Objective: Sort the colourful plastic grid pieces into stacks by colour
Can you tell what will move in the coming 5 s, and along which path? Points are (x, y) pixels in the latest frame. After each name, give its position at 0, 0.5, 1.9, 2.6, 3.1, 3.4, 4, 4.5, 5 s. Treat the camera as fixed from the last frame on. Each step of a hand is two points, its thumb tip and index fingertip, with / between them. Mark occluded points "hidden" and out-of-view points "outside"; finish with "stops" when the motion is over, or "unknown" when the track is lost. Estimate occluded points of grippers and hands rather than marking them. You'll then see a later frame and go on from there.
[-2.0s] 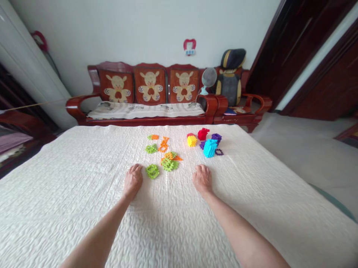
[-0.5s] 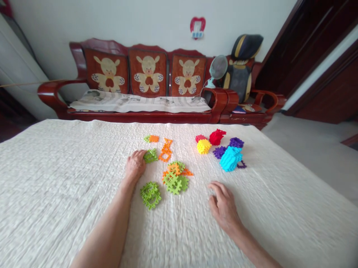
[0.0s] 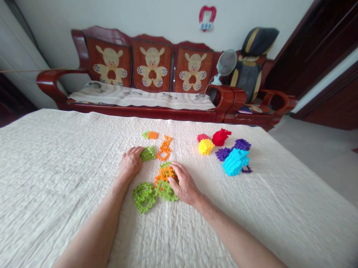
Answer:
solid orange square piece: (153, 135) (153, 135) (172, 152) (202, 164) (204, 165) stops
right hand: (171, 177)/(169, 165) (177, 178)/(172, 170) (175, 157)/(172, 147) (204, 171)/(200, 161) (200, 169)/(205, 160) (202, 169)/(206, 160) (204, 169)/(207, 160) (205, 168)/(206, 159) (197, 174)/(192, 169)

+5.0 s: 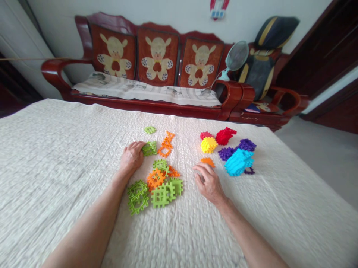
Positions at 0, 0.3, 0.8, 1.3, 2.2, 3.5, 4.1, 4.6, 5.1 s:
solid orange square piece: (208, 162) (208, 162) (208, 162) (208, 162) (178, 160) stops
orange square frame piece: (165, 151) (165, 151) (165, 151) (165, 151) (165, 151) (204, 163) (207, 167) stops
right hand: (197, 173)/(192, 168) (196, 174)/(188, 172) (197, 173)/(191, 172) (159, 178)/(160, 168) (179, 161)/(176, 156) (205, 168)/(202, 158) (205, 170)/(207, 164) (205, 167)/(209, 164) (187, 175)/(181, 171)

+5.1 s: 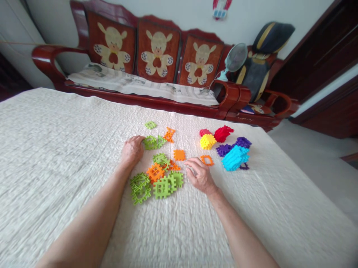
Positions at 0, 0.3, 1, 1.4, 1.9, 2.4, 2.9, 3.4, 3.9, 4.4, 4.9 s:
orange window grid piece: (156, 173) (156, 173) (156, 173) (156, 173) (159, 163) (198, 170) (198, 175) (208, 159) stops
left hand: (140, 143)/(146, 139) (140, 143)/(146, 139) (132, 157)/(137, 155) (124, 170)/(130, 166) stops
right hand: (188, 168)/(183, 165) (185, 168)/(179, 166) (186, 166)/(182, 166) (167, 169)/(157, 163) (164, 160)/(159, 158) (199, 170)/(202, 168) (196, 178)/(199, 175) (207, 163)/(209, 159) (205, 162)/(208, 159) (203, 161)/(208, 159) (196, 164)/(193, 161)

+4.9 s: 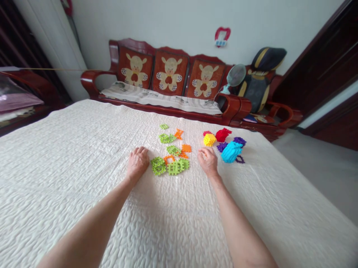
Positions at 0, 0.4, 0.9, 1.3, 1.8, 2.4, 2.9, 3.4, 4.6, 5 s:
orange arched frame piece: (169, 159) (169, 158) (194, 155) (197, 163) (198, 162) (209, 151) stops
left hand: (146, 154)/(149, 153) (146, 155)/(149, 154) (146, 154)/(149, 153) (146, 154)/(149, 153) (146, 154)/(149, 153) (147, 154)/(149, 153) (146, 154)/(148, 152) (146, 154)/(148, 152) (145, 145)/(147, 144) (145, 145)/(148, 145)
right hand: (199, 152)/(197, 151) (170, 157)/(169, 157) (194, 151)/(191, 150) (196, 163)/(199, 160) (198, 166)/(201, 164) (209, 155)/(212, 153) (208, 154)/(211, 153) (207, 152)/(207, 150) (189, 154)/(190, 150) (183, 151)/(189, 147)

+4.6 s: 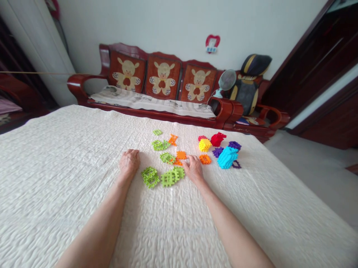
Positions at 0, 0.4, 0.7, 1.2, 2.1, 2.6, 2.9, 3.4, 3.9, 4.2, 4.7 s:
solid orange square piece: (181, 155) (182, 155) (185, 153) (205, 155) stops
orange triangle piece: (178, 162) (178, 162) (178, 162) (178, 162) (178, 162) (178, 162) (172, 158) (178, 158) (184, 159) stops
right hand: (184, 161)/(185, 156) (178, 158)/(184, 153) (184, 157)/(188, 151) (207, 159)/(210, 155) (205, 159)/(209, 155) (179, 163)/(175, 161) (173, 167)/(169, 166) (182, 161)/(182, 162) (185, 162)/(181, 159) (187, 163)/(183, 154) (186, 162)/(181, 157)

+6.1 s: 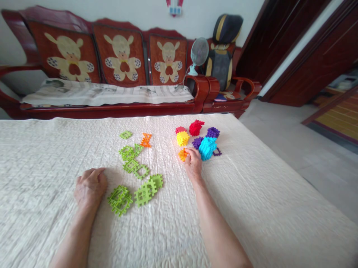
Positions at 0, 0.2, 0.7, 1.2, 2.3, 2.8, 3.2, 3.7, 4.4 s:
orange triangle piece: (145, 143) (145, 143) (145, 143) (145, 143) (145, 143) (149, 142) (151, 143) (150, 144) (185, 151)
left hand: (101, 173)/(104, 171) (101, 173)/(104, 170) (100, 174)/(103, 171) (109, 154)/(113, 152) (111, 152)/(116, 152) stops
right hand: (188, 155)/(183, 151) (189, 156)/(184, 152) (168, 165)/(162, 167) (170, 163)/(164, 165) (150, 148)/(147, 143) (155, 142)/(152, 140) (153, 145)/(153, 140) (150, 146)/(150, 142) (187, 154)/(184, 149)

